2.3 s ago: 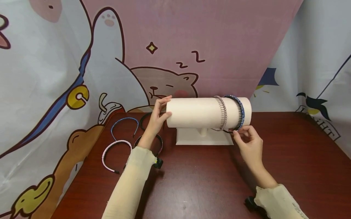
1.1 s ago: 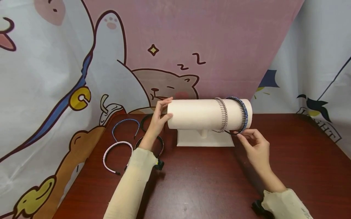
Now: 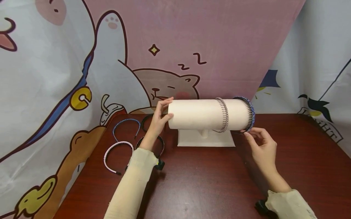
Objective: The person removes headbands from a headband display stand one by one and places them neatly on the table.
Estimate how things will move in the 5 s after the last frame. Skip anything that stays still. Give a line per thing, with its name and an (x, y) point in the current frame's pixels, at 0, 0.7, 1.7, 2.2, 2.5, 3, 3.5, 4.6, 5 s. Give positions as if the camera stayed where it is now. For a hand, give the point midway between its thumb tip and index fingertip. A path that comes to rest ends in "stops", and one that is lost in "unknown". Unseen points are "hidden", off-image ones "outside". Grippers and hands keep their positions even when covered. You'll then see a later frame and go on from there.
black toothed headband with blue beads: (250, 113) (255, 113) (263, 113) (266, 112) (269, 113) (273, 114) (271, 122) (266, 117) (263, 118)
right hand: (252, 132) (258, 132) (265, 131) (269, 130) (272, 130) (275, 130) (275, 129) (265, 126) (262, 126)

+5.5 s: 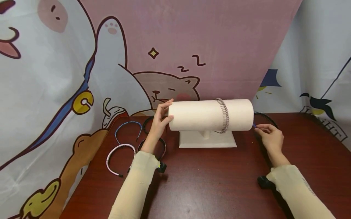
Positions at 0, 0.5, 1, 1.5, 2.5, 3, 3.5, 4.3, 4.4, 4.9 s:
right hand: (262, 127) (260, 130) (266, 130) (268, 128) (271, 126) (271, 123) (253, 131) (225, 138) (224, 137) (222, 138)

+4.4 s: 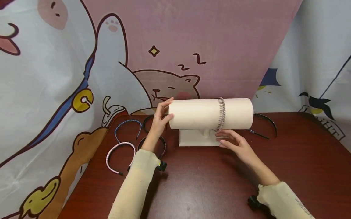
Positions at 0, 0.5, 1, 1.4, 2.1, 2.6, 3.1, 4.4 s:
pale pink toothed headband: (222, 114) (219, 115) (222, 116) (225, 116) (231, 114) (236, 113) (242, 113) (269, 109)
right hand: (224, 136) (222, 136) (226, 135) (229, 134) (237, 130) (241, 130) (248, 130) (278, 126)

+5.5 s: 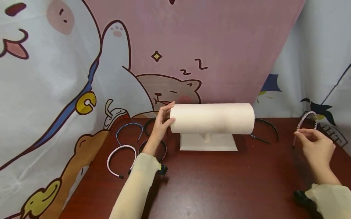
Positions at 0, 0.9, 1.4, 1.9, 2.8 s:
pale pink toothed headband: (306, 125) (300, 133) (297, 137) stops

